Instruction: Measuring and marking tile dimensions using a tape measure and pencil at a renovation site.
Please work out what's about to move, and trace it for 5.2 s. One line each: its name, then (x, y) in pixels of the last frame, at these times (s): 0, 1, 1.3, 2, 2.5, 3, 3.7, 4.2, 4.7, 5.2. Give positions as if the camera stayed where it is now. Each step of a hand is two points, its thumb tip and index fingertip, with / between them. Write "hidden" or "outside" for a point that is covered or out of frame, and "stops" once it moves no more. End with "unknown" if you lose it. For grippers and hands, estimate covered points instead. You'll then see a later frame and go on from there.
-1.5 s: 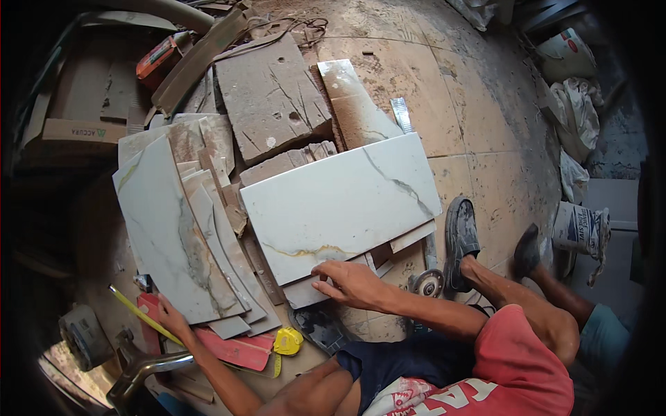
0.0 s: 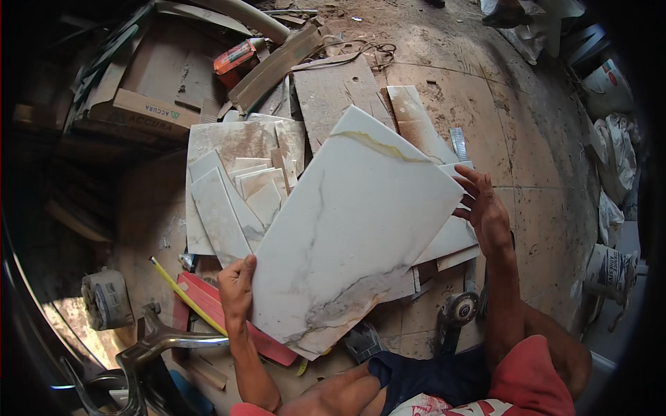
large white marble tile with grey and gold veins: (349, 229) (394, 226) (395, 229) (397, 226) (404, 222) (390, 226) stops
left hand: (250, 257)/(256, 271) (362, 187)/(341, 189) (360, 187)/(345, 185) (362, 181)/(346, 184) (201, 286)/(181, 288) (270, 306)/(275, 297) (344, 297)/(344, 299) (305, 289)/(307, 290) (308, 290)/(310, 291) (311, 289)/(313, 291)
right hand: (487, 173)/(456, 172) (481, 229)/(480, 228) (483, 228)/(483, 227) (481, 223)/(485, 222) (480, 212)/(485, 202) (375, 267)/(390, 225) (432, 277)/(437, 258) (436, 275)/(438, 265) (442, 274)/(442, 264) (446, 273)/(445, 265)

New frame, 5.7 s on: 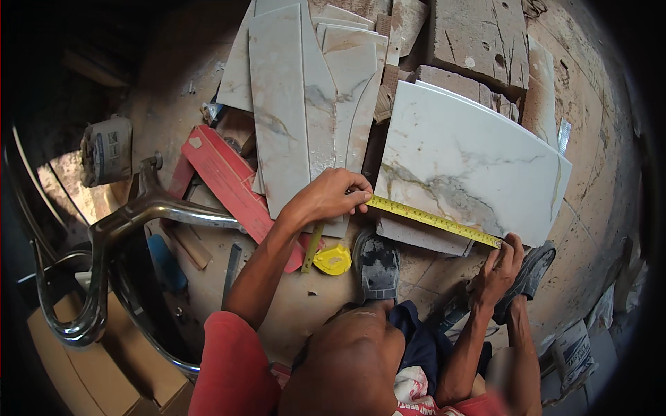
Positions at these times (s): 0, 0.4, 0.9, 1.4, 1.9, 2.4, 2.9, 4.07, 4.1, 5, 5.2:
left hand: (369, 195)/(365, 198) (371, 196)/(368, 199) (372, 196)/(369, 199) (354, 196)/(353, 199) (354, 196)/(351, 199) (351, 196)/(350, 199) (352, 196)/(350, 199) (352, 197)/(351, 200) (353, 197)/(351, 199) (387, 94)/(385, 97) (384, 92)/(379, 92)
right hand: (497, 251)/(501, 244) (497, 251)/(502, 243) (498, 249)/(503, 241) (487, 249)/(493, 244) (489, 247)/(496, 243) (488, 248)/(494, 245) (489, 248)/(494, 245) (491, 244)/(496, 242) (490, 246)/(495, 244) (536, 176)/(538, 175) (534, 162)/(535, 162)

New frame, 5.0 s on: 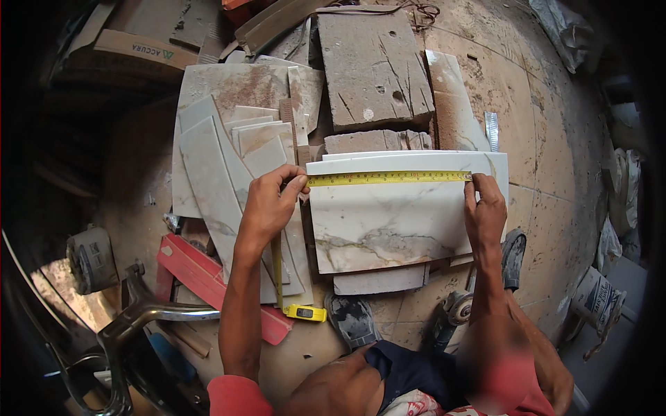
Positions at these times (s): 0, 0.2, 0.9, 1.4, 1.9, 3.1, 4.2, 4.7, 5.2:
left hand: (301, 176)/(302, 178) (303, 172)/(301, 171) (303, 169)/(301, 172) (303, 169)/(302, 173) (299, 171)/(297, 174) (294, 171)/(292, 176) (294, 169)/(293, 174) (265, 202)/(268, 200) (160, 324)/(154, 313)
right hand: (470, 185)/(472, 182) (464, 173)/(466, 172) (460, 171)/(464, 167) (461, 168)/(464, 166) (457, 169)/(460, 166) (448, 167)/(452, 166) (447, 168)/(450, 171) (460, 205)/(466, 205) (330, 316)/(324, 297)

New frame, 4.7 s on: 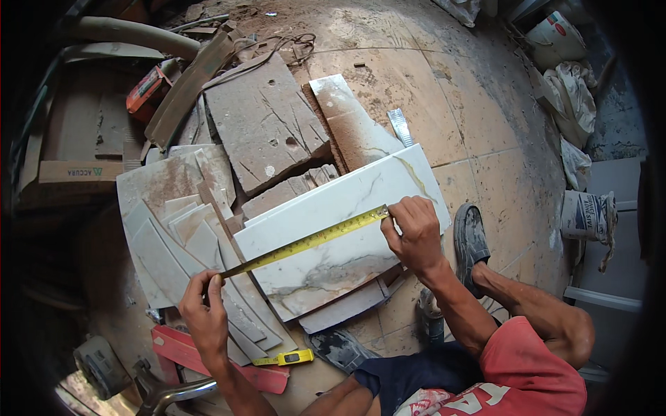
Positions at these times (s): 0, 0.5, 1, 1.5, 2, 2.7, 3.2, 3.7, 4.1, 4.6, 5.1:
narrow marble tile strip: (166, 276) (166, 276) (166, 276) (166, 276) (203, 289) (187, 295) (249, 260) (391, 203) (350, 238) (351, 243) (354, 243)
left hand: (215, 279)/(218, 276) (174, 400)/(166, 393) (165, 383)/(151, 388) (197, 290)/(169, 296) (198, 286)/(166, 298) (191, 287)/(165, 301) (272, 283)/(234, 276) (267, 229)/(242, 214) (288, 199)/(270, 182) (301, 156)/(282, 152) (241, 195)/(231, 203)
right hand: (386, 219)/(391, 216) (314, 354)/(301, 340) (309, 354)/(296, 348) (327, 358)/(329, 344) (451, 246)/(455, 241) (456, 231)/(458, 222) (332, 331)/(338, 301) (426, 275)/(421, 273) (387, 279)/(386, 283) (384, 276)/(382, 283) (405, 267)/(406, 275)

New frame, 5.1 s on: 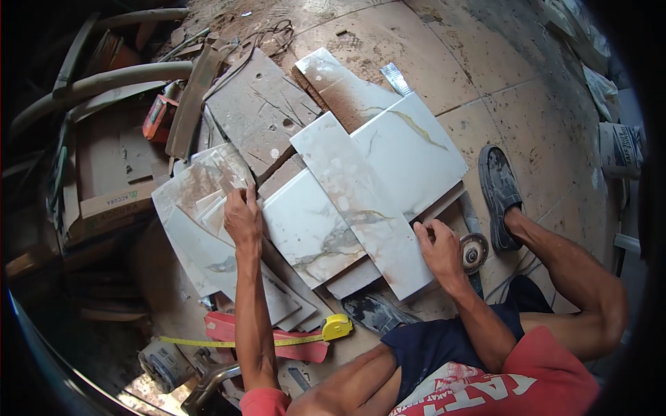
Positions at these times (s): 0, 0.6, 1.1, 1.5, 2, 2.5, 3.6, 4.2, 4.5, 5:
large white marble tile with grey and gold veins: (375, 185) (357, 194) (361, 190) (368, 188) (320, 222) (300, 232) (312, 221) stops
large white marble tile with thin veins: (331, 151) (331, 151) hidden hidden hidden (315, 160) (303, 165) stops
narrow marble tile strip: (364, 206) (368, 204) (379, 195) (387, 192) (333, 226) (306, 248) (296, 247) stops
ribbed silver metal channel: (469, 211) (469, 211) (469, 211) (469, 211) (469, 211) (469, 211) (469, 211) (453, 169) (447, 163) (463, 126)
left hand: (249, 186)/(244, 195) (272, 237)/(283, 240) (282, 226)/(292, 228) (286, 227)/(282, 224) (246, 268)/(244, 264) (232, 278)/(232, 272) (228, 277)/(219, 277) (259, 255)/(234, 252) (286, 251)/(258, 243) (293, 245)/(259, 240)
right hand: (419, 221)/(424, 230) (438, 123)/(440, 130) (434, 123)/(441, 131) (431, 125)/(439, 132) (384, 150)/(397, 151) (358, 176)/(376, 179) (446, 165)/(451, 159) (441, 166)/(456, 157) (442, 170)/(455, 157) (460, 135)/(471, 124)

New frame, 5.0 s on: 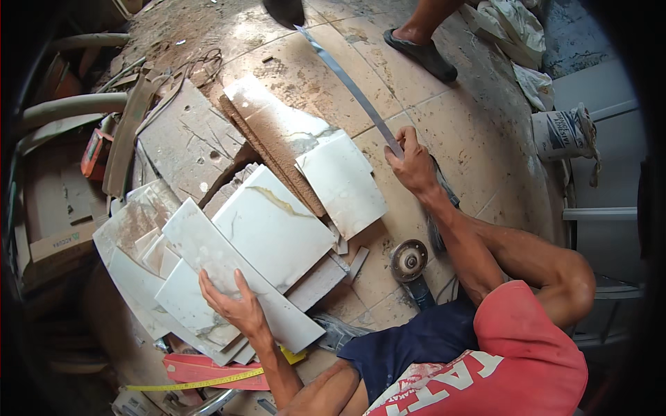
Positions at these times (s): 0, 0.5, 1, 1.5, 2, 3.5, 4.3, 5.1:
ribbed silver metal channel: (389, 140) (268, 228) (253, 291) (277, 302) (264, 301) (272, 302) stops
left hand: (235, 274)/(202, 272) (257, 264)/(205, 273) (162, 215)/(166, 215) (166, 207)/(175, 208) (158, 217)/(166, 216) (163, 206)/(157, 208) (170, 205)/(161, 206) (170, 205)/(161, 205)
right hand: (389, 149)/(400, 137) (306, 272)/(313, 247) (302, 307)/(290, 287) (311, 319)/(315, 303) (309, 325)/(303, 304) (313, 315)/(305, 296) stops

